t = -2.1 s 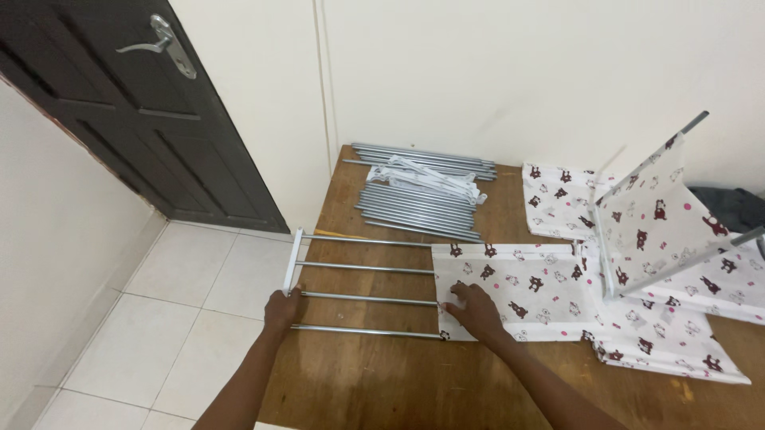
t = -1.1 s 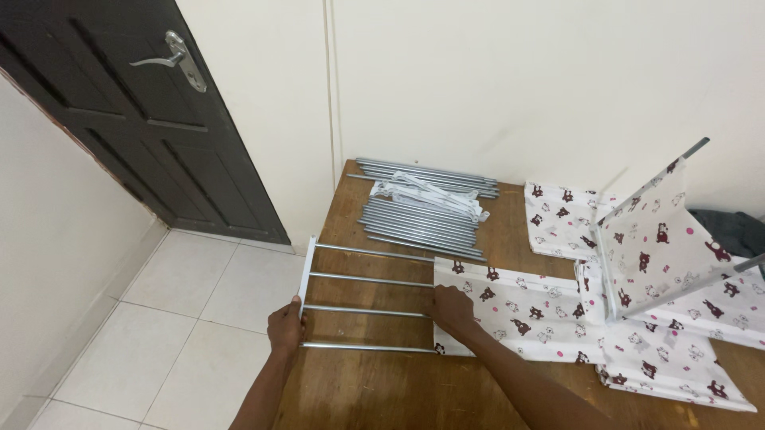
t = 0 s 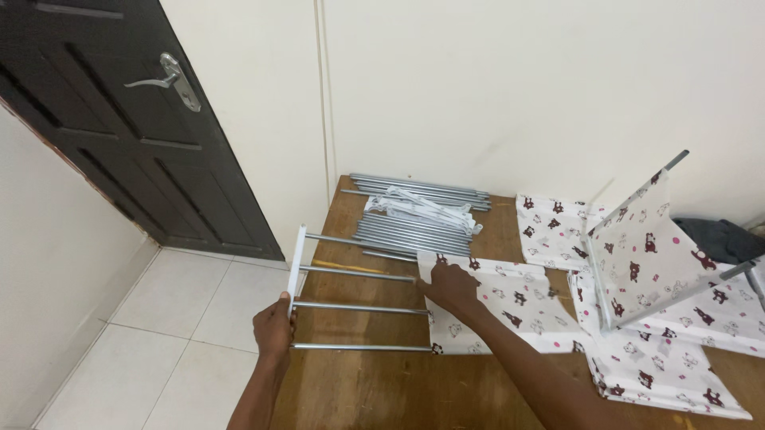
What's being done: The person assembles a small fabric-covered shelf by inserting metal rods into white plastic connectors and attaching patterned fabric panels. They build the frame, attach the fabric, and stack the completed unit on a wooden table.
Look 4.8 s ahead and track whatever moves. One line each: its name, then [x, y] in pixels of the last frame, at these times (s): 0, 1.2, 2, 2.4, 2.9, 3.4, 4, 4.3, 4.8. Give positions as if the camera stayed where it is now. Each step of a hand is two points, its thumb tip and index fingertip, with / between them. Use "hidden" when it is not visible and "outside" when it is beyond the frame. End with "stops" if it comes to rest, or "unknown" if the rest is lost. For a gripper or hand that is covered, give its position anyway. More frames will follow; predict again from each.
metal rod frame with white end bar: [371, 291] [404, 134] [459, 126] [476, 139] [482, 159] [467, 164] [422, 269] [416, 309] [421, 320]
bear-patterned fabric panel: [496, 303] [514, 123] [516, 119] [518, 132] [494, 159] [467, 164] [422, 269] [416, 309] [421, 320]
left hand: [287, 292]/[300, 311] [275, 162]/[304, 169] [316, 154]/[340, 158] [335, 171]/[356, 176] [363, 183]/[380, 206] [341, 188]/[363, 205] [330, 268]/[326, 282] [339, 311]/[338, 312] [351, 333]/[341, 329]
right hand: [418, 283]/[441, 289] [400, 136]/[423, 152] [390, 135]/[416, 153] [402, 142]/[427, 157] [385, 158]/[400, 176] [392, 147]/[398, 155] [510, 245]/[509, 244] [497, 289]/[495, 288] [499, 279]/[504, 279]

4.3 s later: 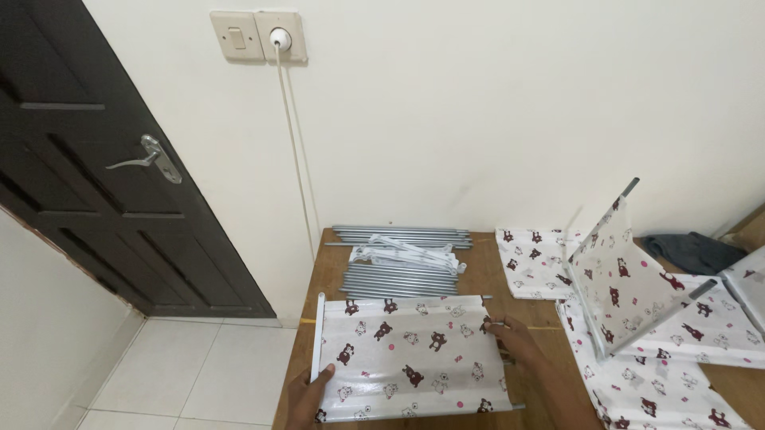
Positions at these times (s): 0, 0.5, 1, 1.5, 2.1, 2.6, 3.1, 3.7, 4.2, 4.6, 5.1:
metal rod frame with white end bar: [409, 356] [417, 366] [415, 367] [417, 370] [413, 356] [418, 357] [420, 357] [427, 366] [426, 362] [421, 362] [429, 369]
bear-patterned fabric panel: [409, 356] [417, 366] [415, 367] [417, 370] [413, 356] [418, 357] [420, 357] [427, 366] [426, 362] [421, 362] [429, 369]
white plastic connector bar: [414, 248] [414, 248] [412, 251] [455, 255] [525, 327] [530, 359] [531, 342] [523, 360] [532, 357] [545, 330] [542, 349]
left hand: [331, 369]/[331, 369] [348, 389]/[337, 386] [346, 386]/[333, 372] [343, 386]/[333, 370] [338, 368]/[338, 357] [334, 370]/[341, 362] [334, 370]/[341, 364] [347, 381]/[336, 360] [490, 309]/[481, 284] [498, 306]/[494, 306] [503, 302]/[502, 302]
right hand: [486, 325]/[485, 324] [489, 314]/[494, 313] [447, 273]/[450, 263] [477, 296]/[476, 298] [539, 366]/[539, 355] [545, 388]/[532, 380] [545, 363]/[527, 362] [534, 379]/[520, 369] [542, 379]/[530, 365] [546, 365]/[550, 344] [536, 349]/[532, 325]

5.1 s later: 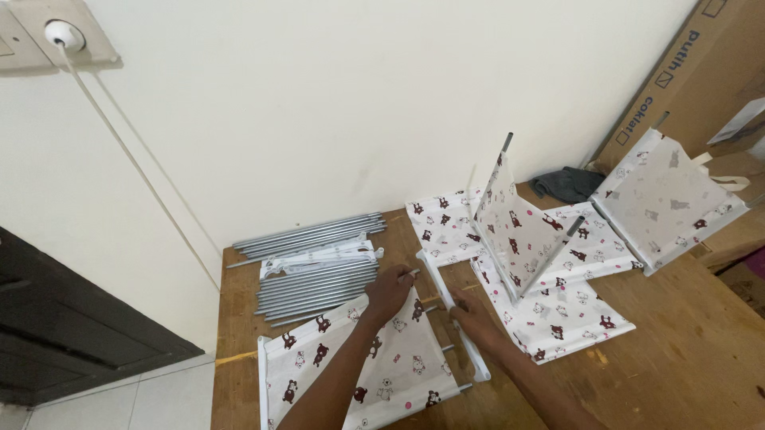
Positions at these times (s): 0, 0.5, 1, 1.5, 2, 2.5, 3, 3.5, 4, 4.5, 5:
metal rod frame with white end bar: [356, 364] [360, 358] [361, 356] [363, 361] [359, 364] [355, 365] [351, 366] [367, 377] [363, 367] [364, 365] [361, 371]
bear-patterned fabric panel: [356, 364] [360, 358] [361, 356] [363, 361] [359, 364] [355, 365] [351, 366] [366, 377] [363, 367] [364, 365] [361, 372]
left hand: [411, 275]/[412, 275] [411, 262]/[411, 258] [412, 263]/[407, 263] [414, 267]/[409, 268] [414, 268]/[413, 267] [412, 275]/[410, 269] [424, 305]/[422, 301] [433, 328]/[426, 315] [454, 339]/[448, 328] [454, 345]/[448, 328] [454, 340]/[450, 316]
right hand: [449, 310]/[442, 287] [447, 294]/[443, 291] [443, 293]/[430, 286] [442, 298]/[433, 288] [444, 301]/[431, 295] [438, 298]/[428, 285] [439, 298]/[429, 285] [434, 305]/[420, 290] [444, 309]/[433, 288] [443, 311]/[430, 294] [445, 314]/[430, 302]

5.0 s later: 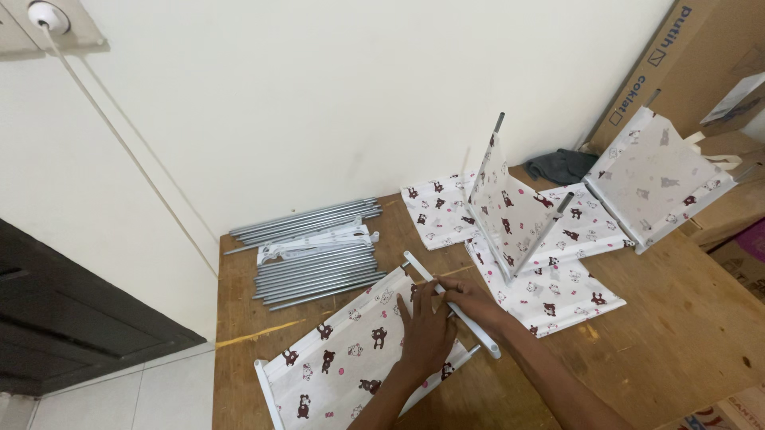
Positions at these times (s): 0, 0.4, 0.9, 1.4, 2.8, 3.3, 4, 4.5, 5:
metal rod frame with white end bar: [362, 351] [359, 353] [360, 352] [356, 353] [345, 363] [351, 348] [344, 274] [345, 280] [341, 287]
bear-patterned fabric panel: [362, 351] [359, 353] [360, 352] [357, 353] [345, 363] [351, 348] [344, 274] [345, 280] [341, 287]
white plastic connector bar: [449, 302] [447, 305] [447, 304] [442, 303] [428, 307] [439, 297] [468, 239] [474, 246] [471, 258]
left hand: [453, 320]/[449, 297] [450, 325]/[445, 313] [451, 322]/[447, 316] [440, 321]/[432, 303] [359, 335]/[336, 319] [245, 389]/[255, 381] [201, 289]/[209, 269] [202, 275]/[205, 251] [196, 267]/[207, 247]
right hand: [444, 295]/[430, 283] [443, 299]/[428, 287] [445, 299]/[427, 283] [438, 297]/[426, 284] [422, 304]/[406, 288] [435, 288]/[421, 273] [464, 231]/[459, 209] [460, 210]/[454, 187] [442, 220]/[452, 185]

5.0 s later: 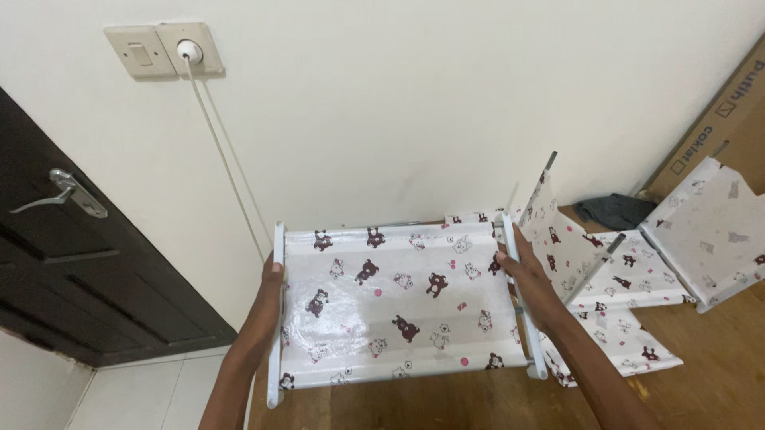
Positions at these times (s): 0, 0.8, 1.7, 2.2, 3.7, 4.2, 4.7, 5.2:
metal rod frame with white end bar: [394, 301] [413, 346] [582, 217] [708, 174] [715, 193] [705, 191] [705, 187] [715, 188]
bear-patterned fabric panel: [394, 301] [413, 346] [582, 217] [708, 174] [715, 193] [705, 191] [705, 187] [715, 188]
white plastic connector bar: [522, 293] [543, 356] [727, 202] outside outside outside outside outside
left hand: [277, 263]/[283, 248] [302, 305]/[306, 294] [468, 189]/[465, 176] [582, 153]/[572, 139] [619, 253]/[613, 252] [612, 248]/[593, 229] [616, 254]/[613, 218] [621, 251]/[623, 214]
right hand: [497, 252]/[509, 220] [519, 328]/[538, 302] [734, 269]/outside [708, 226]/[701, 171] [667, 224]/[637, 199] [654, 220]/[625, 197] [649, 230]/[624, 196] [656, 224]/[628, 198]

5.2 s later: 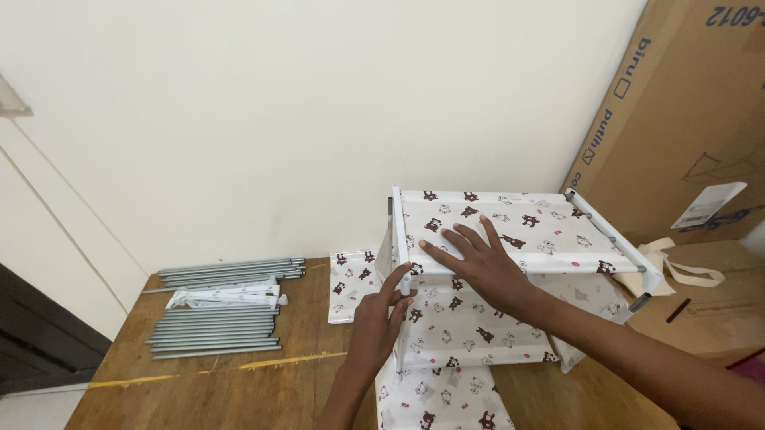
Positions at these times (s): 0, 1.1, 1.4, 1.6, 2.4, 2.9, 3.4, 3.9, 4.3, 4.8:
metal rod frame with white end bar: [504, 233] [498, 243] [498, 241] [501, 243] [499, 239] [501, 251] [503, 252] [502, 251] [504, 248] [509, 247]
bear-patterned fabric panel: [504, 233] [498, 243] [498, 241] [501, 243] [499, 239] [501, 251] [503, 252] [502, 251] [504, 248] [509, 247]
white plastic connector bar: [611, 234] [597, 247] [596, 245] [597, 251] [592, 245] [593, 249] [589, 247] [581, 242] [594, 238] [604, 237]
left hand: [409, 301]/[406, 262] [411, 302]/[410, 267] [414, 297]/[410, 269] [413, 297]/[411, 269] [412, 278]/[407, 259] [387, 212]/[380, 198] [388, 209]/[389, 207] stops
right hand: [464, 269]/[422, 242] [433, 298]/[414, 264] [415, 296]/[412, 264] [412, 293]/[411, 260] [418, 223]/[419, 217] [393, 210]/[398, 195] [400, 210]/[401, 194] [395, 212]/[396, 194] [391, 212]/[396, 194] [391, 216]/[400, 210]

